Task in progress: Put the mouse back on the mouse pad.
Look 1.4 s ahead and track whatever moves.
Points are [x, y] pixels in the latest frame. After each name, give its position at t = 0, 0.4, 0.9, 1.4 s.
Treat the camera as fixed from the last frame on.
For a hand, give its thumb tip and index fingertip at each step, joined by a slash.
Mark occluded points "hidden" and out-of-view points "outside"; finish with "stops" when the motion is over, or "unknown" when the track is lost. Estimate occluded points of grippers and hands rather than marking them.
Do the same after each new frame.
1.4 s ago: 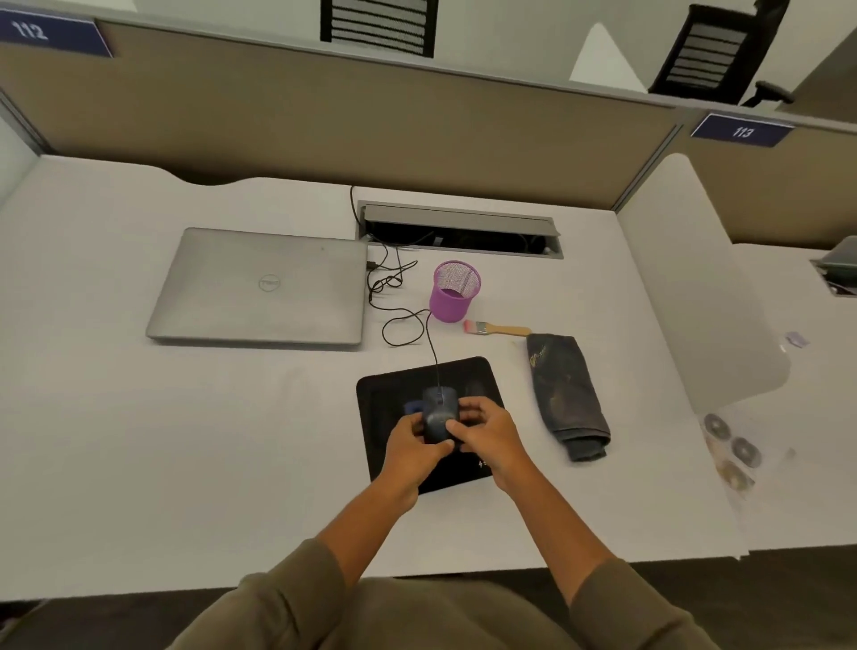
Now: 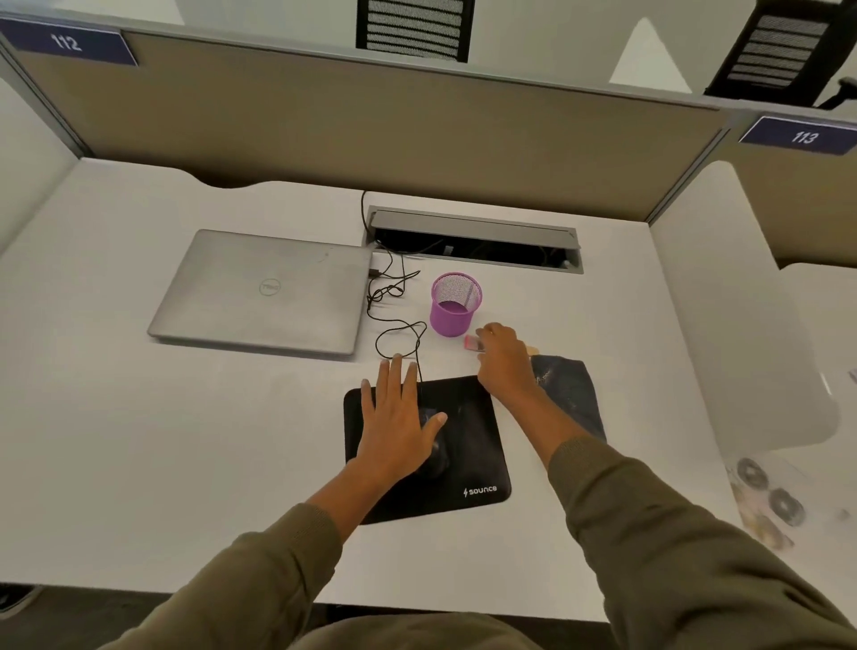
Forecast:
small wooden brush with pink bristles: [499, 347] [499, 346] [514, 269] [456, 289]
left hand: [445, 411]/[411, 363] [430, 412]/[400, 371] [421, 410]/[389, 367] [408, 411]/[374, 369]
right hand: [484, 358]/[482, 327] [488, 349]/[481, 327] [511, 268]/[513, 269] [462, 278]/[463, 270]

